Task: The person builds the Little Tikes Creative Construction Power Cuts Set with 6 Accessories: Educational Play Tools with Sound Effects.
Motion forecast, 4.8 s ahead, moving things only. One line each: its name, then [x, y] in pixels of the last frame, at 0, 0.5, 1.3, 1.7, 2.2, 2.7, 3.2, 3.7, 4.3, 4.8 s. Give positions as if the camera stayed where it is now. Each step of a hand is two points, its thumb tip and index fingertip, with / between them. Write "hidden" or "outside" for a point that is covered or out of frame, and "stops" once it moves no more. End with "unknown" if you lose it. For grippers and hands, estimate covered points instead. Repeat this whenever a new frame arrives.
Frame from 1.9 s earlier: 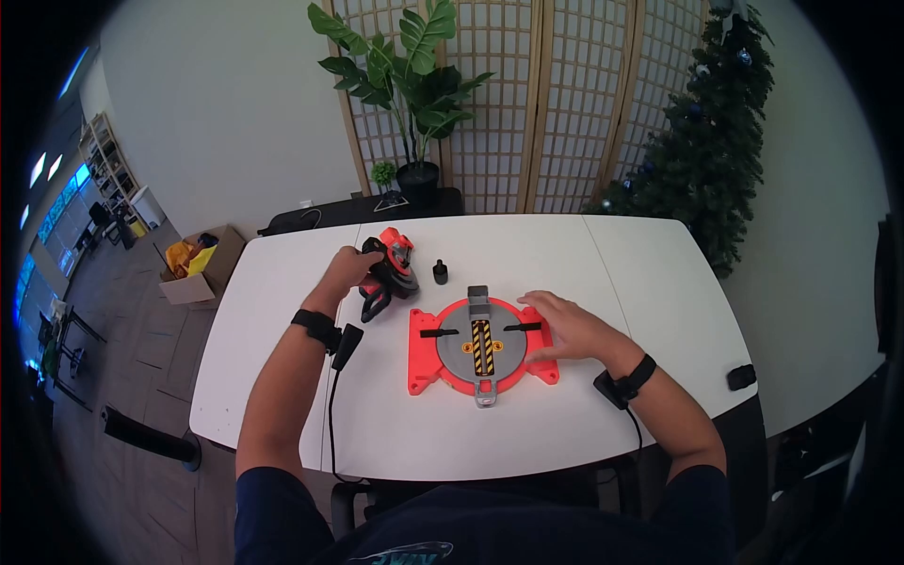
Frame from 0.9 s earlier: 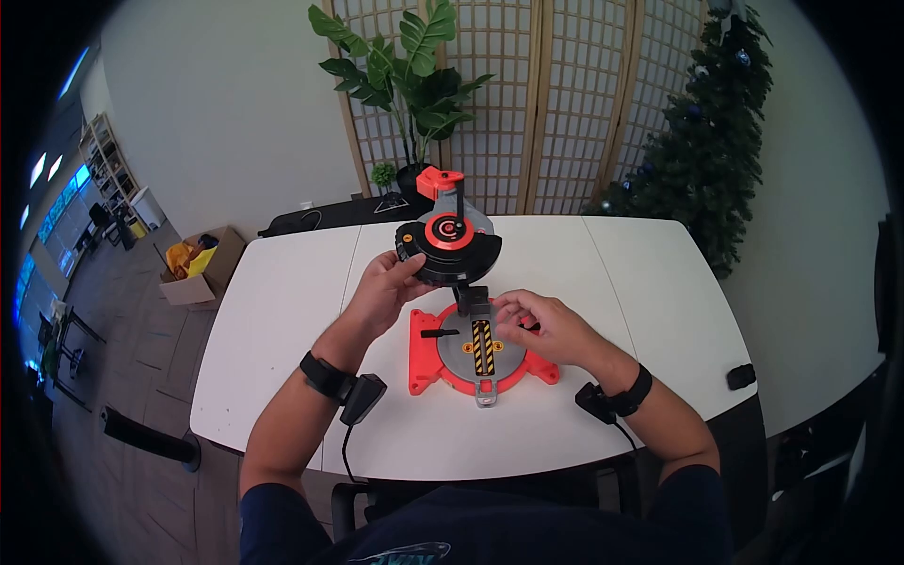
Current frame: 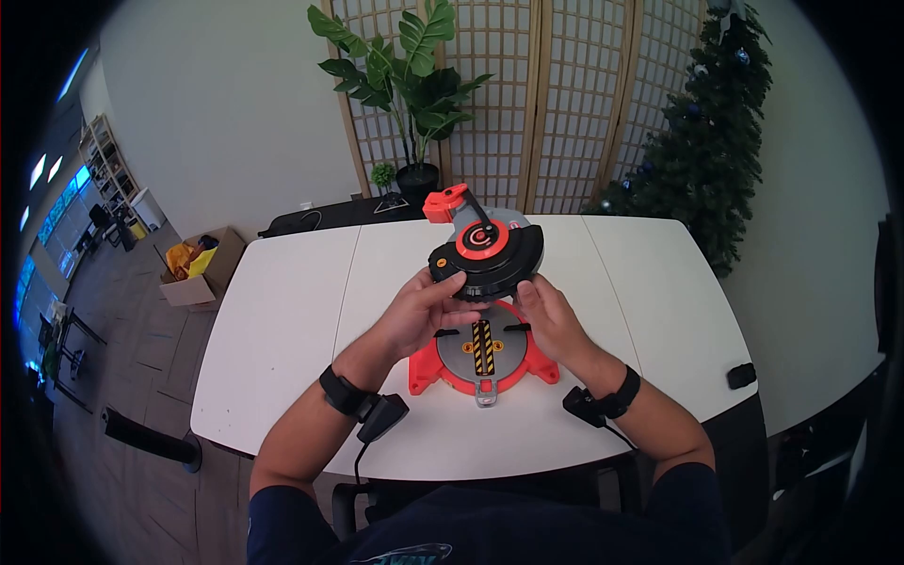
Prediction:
black and orange toy saw head: [484, 251] [502, 260] [507, 279] [505, 282] [486, 292] [485, 280] [485, 258] [486, 261] stops
left hand: [456, 264]/[468, 265] [445, 276]/[427, 279] [456, 309]/[449, 295] [457, 305]/[447, 297] [448, 293]/[445, 291] [451, 291]/[447, 276] [467, 287]/[467, 260] [474, 291]/[465, 261] [476, 307]/[477, 266] [479, 298]/[495, 271]
right hand: [520, 278]/[508, 282] [549, 251]/[551, 280] [559, 242]/[563, 274] [550, 258]/[559, 281] [493, 336]/[535, 304] [501, 280]/[539, 284] [501, 232]/[525, 233] [499, 230]/[515, 230] [501, 234]/[518, 235] [493, 241]/[523, 244]

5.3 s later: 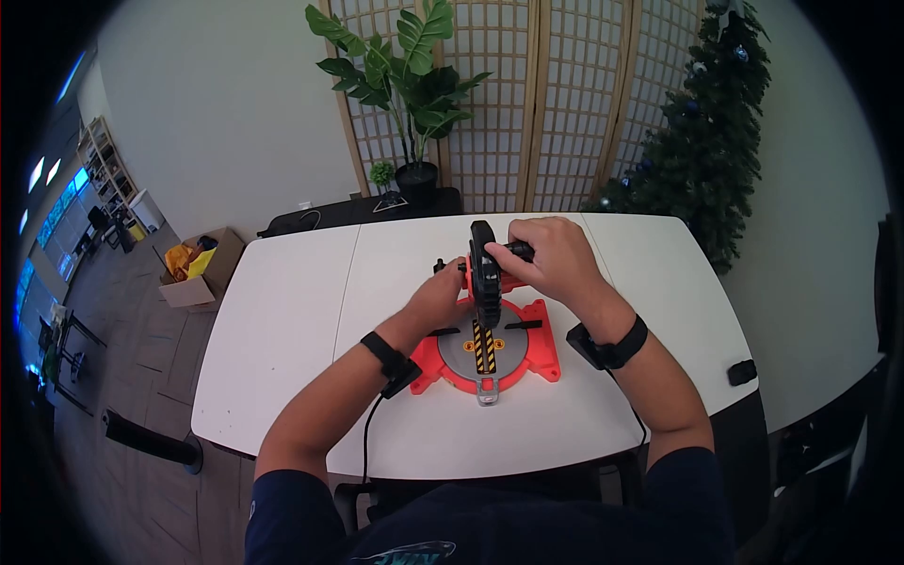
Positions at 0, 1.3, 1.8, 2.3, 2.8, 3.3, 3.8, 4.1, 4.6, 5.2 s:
black and orange toy saw head: [486, 273] [486, 289] [488, 290] [488, 284] [486, 274] [487, 276] [487, 278] [488, 281] [488, 284] [493, 296]
left hand: [475, 295]/[494, 276] [480, 305]/[476, 277] [478, 303]/[475, 278] [469, 299]/[464, 270] [466, 293]/[453, 266] [470, 295]/[461, 271] [468, 294]/[460, 272] [465, 293]/[459, 270] [463, 294]/[457, 271] [455, 302]/[452, 261]
right hand: [491, 245]/[528, 251] [497, 278]/[532, 279] [498, 281]/[532, 280] [503, 284]/[529, 271] [504, 266]/[526, 253] [506, 263]/[525, 256] [508, 269]/[528, 261] [506, 277]/[528, 266] [507, 280]/[530, 272] [514, 311]/[538, 297]

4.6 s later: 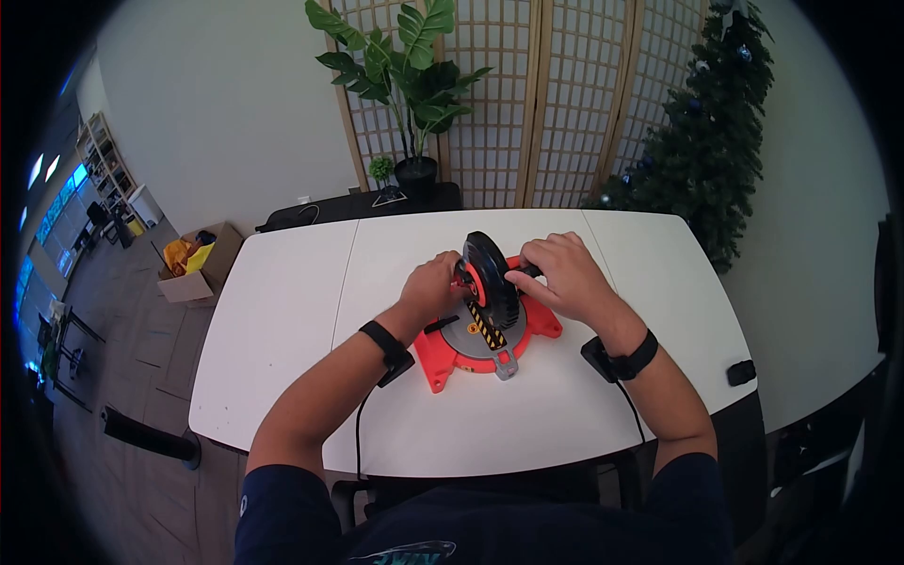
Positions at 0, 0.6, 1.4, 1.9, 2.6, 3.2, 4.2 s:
black and orange toy saw head: [489, 280] [493, 292] [496, 306] [492, 282] [485, 274] stops
left hand: [463, 289]/[457, 266] [455, 298]/[452, 256] [460, 371]/[434, 307] [451, 367]/[435, 305] [439, 361]/[438, 296] [434, 361]/[433, 283] [429, 250]/[424, 247]
right hand: [508, 275]/[531, 267] [514, 307]/[538, 293] [524, 348]/[540, 326] [540, 292]/[540, 274] [533, 283]/[546, 233] [534, 345]/[519, 281] [533, 343]/[528, 284]

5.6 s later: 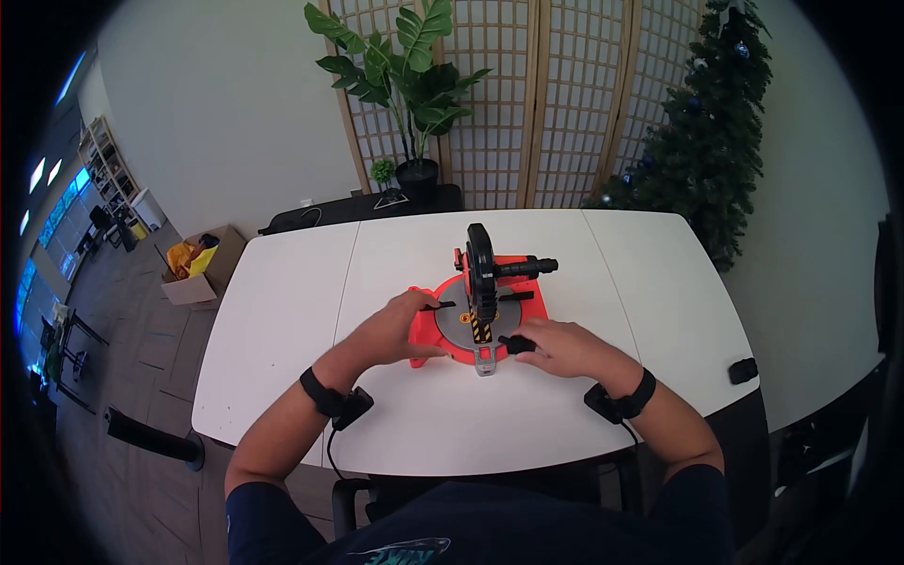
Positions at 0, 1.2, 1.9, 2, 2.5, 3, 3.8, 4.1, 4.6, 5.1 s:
black and orange toy saw head: [484, 271] [484, 271] [483, 272] [482, 270] [482, 257] [480, 249] stops
small black screw knob: [518, 343] [531, 329] [534, 324] [534, 321] [519, 339] [509, 371] [498, 373] stops
left hand: [443, 358]/[441, 305] [432, 353]/[421, 286] [432, 353]/[420, 285] [432, 352]/[421, 285] [433, 346]/[421, 285] [432, 340]/[420, 284] stops
right hand: [517, 357]/[516, 336] [527, 338]/[531, 324] [530, 334]/[536, 321] [531, 329]/[535, 315] [519, 335]/[522, 320] [497, 364]/[497, 372] [493, 361]/[490, 368] stops

